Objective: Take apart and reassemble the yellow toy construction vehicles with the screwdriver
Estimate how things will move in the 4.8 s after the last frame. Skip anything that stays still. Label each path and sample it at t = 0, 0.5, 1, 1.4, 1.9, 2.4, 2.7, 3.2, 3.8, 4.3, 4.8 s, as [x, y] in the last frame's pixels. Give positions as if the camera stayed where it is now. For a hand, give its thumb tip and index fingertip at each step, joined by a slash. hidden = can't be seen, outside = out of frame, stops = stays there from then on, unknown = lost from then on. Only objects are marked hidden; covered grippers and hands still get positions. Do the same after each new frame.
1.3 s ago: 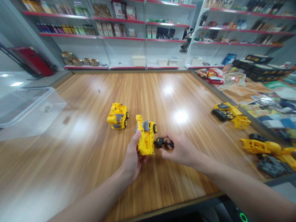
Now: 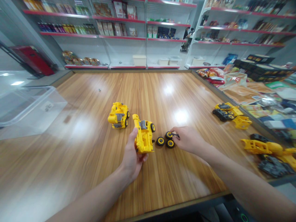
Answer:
yellow toy truck cab with black chassis: [145, 136] [155, 141] [157, 141] [157, 141] stops
yellow toy crane arm section: [141, 138] [151, 145] [155, 149] [154, 151] [155, 151] [153, 149] [153, 148] [151, 146] stops
black toy wheel with yellow hub: [153, 128] [165, 134] [168, 136] [167, 136] [167, 136] stops
left hand: [138, 131]/[145, 132] [148, 135]/[156, 145] [161, 145]/[162, 138] [157, 142]/[160, 142] [157, 142]/[161, 143] [150, 138]/[157, 147] [150, 137]/[157, 146] [148, 134]/[157, 144] stops
right hand: [174, 136]/[171, 134] [169, 136]/[170, 141] [169, 137]/[170, 144] [168, 139]/[169, 144] [168, 140]/[169, 145] [169, 139]/[172, 144] [169, 139]/[173, 146] [169, 139]/[171, 143] [169, 139]/[170, 141] stops

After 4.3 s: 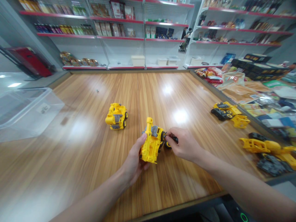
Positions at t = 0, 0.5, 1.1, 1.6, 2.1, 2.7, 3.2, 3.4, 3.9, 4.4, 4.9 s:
yellow toy truck cab with black chassis: [153, 141] [153, 141] [153, 142] [146, 138] [146, 137] [145, 137] [145, 137] [145, 137] [145, 137] [151, 140] [154, 136]
yellow toy crane arm section: [148, 147] [149, 147] [149, 147] [142, 142] [142, 142] [141, 141] [141, 141] [141, 141] [141, 141] [144, 145] [146, 142]
left hand: [145, 135]/[155, 144] [145, 135]/[155, 143] [146, 135]/[155, 143] [138, 131]/[146, 136] [138, 132]/[146, 136] [137, 131]/[146, 136] [137, 131]/[146, 136] [137, 131]/[146, 136] [137, 131]/[146, 136] [139, 132]/[153, 138] [143, 132]/[154, 132]
right hand: [168, 138]/[169, 141] [167, 139]/[168, 141] [165, 142]/[165, 134] [166, 137]/[166, 131] [167, 138]/[163, 132] [167, 136]/[163, 133] [166, 138]/[162, 134] [171, 134]/[167, 131] [169, 137]/[163, 134] [165, 138]/[167, 144] [166, 135]/[170, 143]

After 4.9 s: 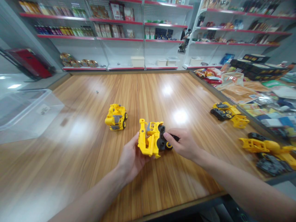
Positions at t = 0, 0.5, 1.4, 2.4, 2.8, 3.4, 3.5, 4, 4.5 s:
yellow toy truck cab with black chassis: [154, 137] [147, 136] [153, 141] [151, 141] [151, 140] [152, 145] stops
yellow toy crane arm section: [145, 142] [139, 146] [142, 151] [142, 151] [142, 151] [140, 156] stops
black screwdriver: [173, 137] [172, 136] [171, 134] [171, 135] [172, 137] [172, 141] [172, 143] [172, 147] [171, 151]
left hand: [143, 133]/[153, 133] [141, 135]/[149, 135] [144, 138]/[153, 141] [144, 138]/[149, 147] [144, 138]/[150, 145] [144, 140]/[154, 148] [144, 140]/[154, 147] [143, 140]/[151, 146] [144, 140]/[152, 147]
right hand: [166, 135]/[169, 144] [166, 139]/[166, 137] [166, 138]/[169, 131] [165, 137]/[166, 135] [164, 139]/[165, 137] [165, 144]/[165, 140] [165, 146]/[165, 141] [164, 152]/[165, 146] [163, 154]/[165, 148]

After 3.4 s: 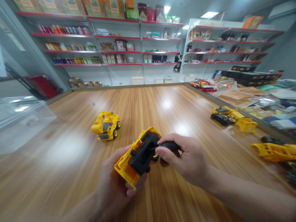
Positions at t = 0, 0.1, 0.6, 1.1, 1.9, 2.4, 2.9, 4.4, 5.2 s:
yellow toy truck cab with black chassis: [143, 154] [143, 154] [144, 151] [144, 152] [144, 154] [145, 157] [140, 142] [147, 148] [146, 148]
yellow toy crane arm section: [126, 169] [126, 169] [129, 166] [129, 167] [128, 168] [130, 171] [125, 152] [130, 155] [129, 154]
black screwdriver: [167, 146] [167, 148] [167, 153] [165, 159] [165, 161] [166, 169] [164, 150] [165, 155] [166, 155]
left hand: [133, 148]/[145, 157] [134, 148]/[146, 157] [132, 147]/[142, 155] [133, 147]/[143, 157] [133, 149]/[143, 159] [135, 149]/[143, 162] [140, 148]/[138, 142] [146, 155]/[142, 142] [144, 155]/[144, 142]
right hand: [158, 150]/[159, 145] [157, 153]/[159, 146] [156, 160]/[158, 151] [155, 163]/[157, 155] [155, 165]/[154, 159] [158, 173]/[154, 172] [158, 152]/[159, 159] [159, 156]/[159, 168] [157, 158]/[157, 164]

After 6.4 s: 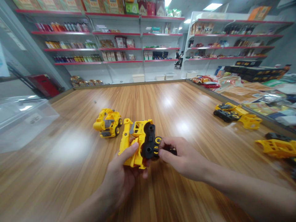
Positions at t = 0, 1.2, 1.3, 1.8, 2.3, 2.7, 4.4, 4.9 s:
yellow toy truck cab with black chassis: [144, 141] [141, 140] [140, 140] [140, 139] [141, 140] [151, 143] [162, 129] [149, 153]
yellow toy crane arm section: [129, 147] [129, 147] [128, 147] [128, 147] [129, 148] [135, 149] [134, 141] [135, 133]
black screwdriver: [170, 150] [175, 131] [172, 134] [170, 140] [165, 145] [169, 143] [176, 142] [167, 153]
left hand: [140, 144]/[144, 143] [136, 141]/[141, 141] [136, 141]/[141, 140] [135, 142]/[141, 142] [137, 142]/[142, 143] [148, 147]/[148, 138] [138, 146]/[124, 134] [152, 150]/[147, 138]
right hand: [160, 152]/[160, 159] [165, 133]/[167, 139] [165, 135]/[166, 140] [166, 143]/[163, 144] [161, 147]/[158, 146] [156, 145]/[157, 151] [166, 130]/[170, 142] [155, 158]/[155, 164]

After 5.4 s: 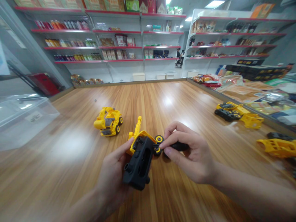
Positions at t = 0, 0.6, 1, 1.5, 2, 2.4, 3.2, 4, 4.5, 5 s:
yellow toy truck cab with black chassis: [140, 160] [144, 158] [143, 157] [143, 160] [144, 160] [143, 160] [146, 159] [146, 162] stops
black screwdriver: [177, 146] [168, 152] [166, 152] [167, 155] [167, 157] [168, 156] stops
left hand: [137, 140]/[148, 145] [139, 141]/[148, 143] [137, 139]/[144, 141] [138, 141]/[144, 140] [139, 142]/[146, 141] [139, 141]/[150, 146] [142, 141]/[148, 137] [144, 144]/[152, 145] [144, 143]/[149, 138] [143, 144]/[152, 146]
right hand: [167, 149]/[163, 151] [160, 160]/[158, 159] [156, 155]/[155, 156] [156, 160]/[157, 162] [158, 161]/[158, 162] [157, 160]/[156, 162] [159, 159]/[160, 161] [158, 158]/[159, 161] [159, 160]/[162, 163] [158, 159]/[161, 163]

